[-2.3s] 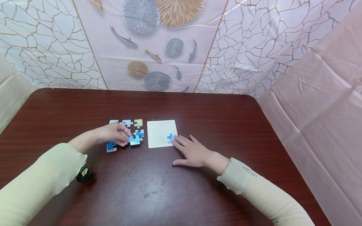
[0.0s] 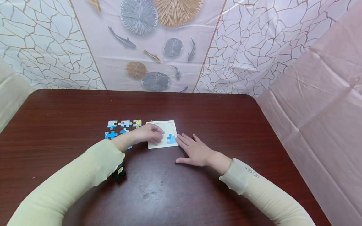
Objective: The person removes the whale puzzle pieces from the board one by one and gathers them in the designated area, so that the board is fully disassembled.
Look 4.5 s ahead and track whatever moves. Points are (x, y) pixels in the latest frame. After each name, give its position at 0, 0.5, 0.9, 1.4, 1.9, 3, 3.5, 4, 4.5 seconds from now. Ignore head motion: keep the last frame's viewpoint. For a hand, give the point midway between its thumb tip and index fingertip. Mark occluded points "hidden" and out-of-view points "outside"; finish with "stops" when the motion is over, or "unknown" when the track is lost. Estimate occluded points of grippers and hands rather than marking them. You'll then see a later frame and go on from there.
light blue puzzle corner piece: (171, 139) (171, 139) (171, 139) (172, 139) (172, 139) (159, 137) (151, 138) (145, 140) (141, 143)
left hand: (167, 136) (171, 135) (172, 134) (173, 134) (174, 135) (162, 132) (154, 133) (148, 135) (144, 138)

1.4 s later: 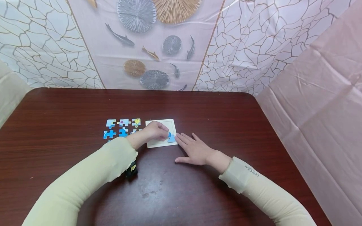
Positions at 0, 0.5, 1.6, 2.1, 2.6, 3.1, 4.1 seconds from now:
light blue puzzle corner piece: (171, 138) (171, 138) (159, 136) (150, 137) (144, 139) (140, 143) (140, 143)
left hand: (172, 133) (173, 134) (161, 131) (153, 132) (147, 134) (143, 137) unknown

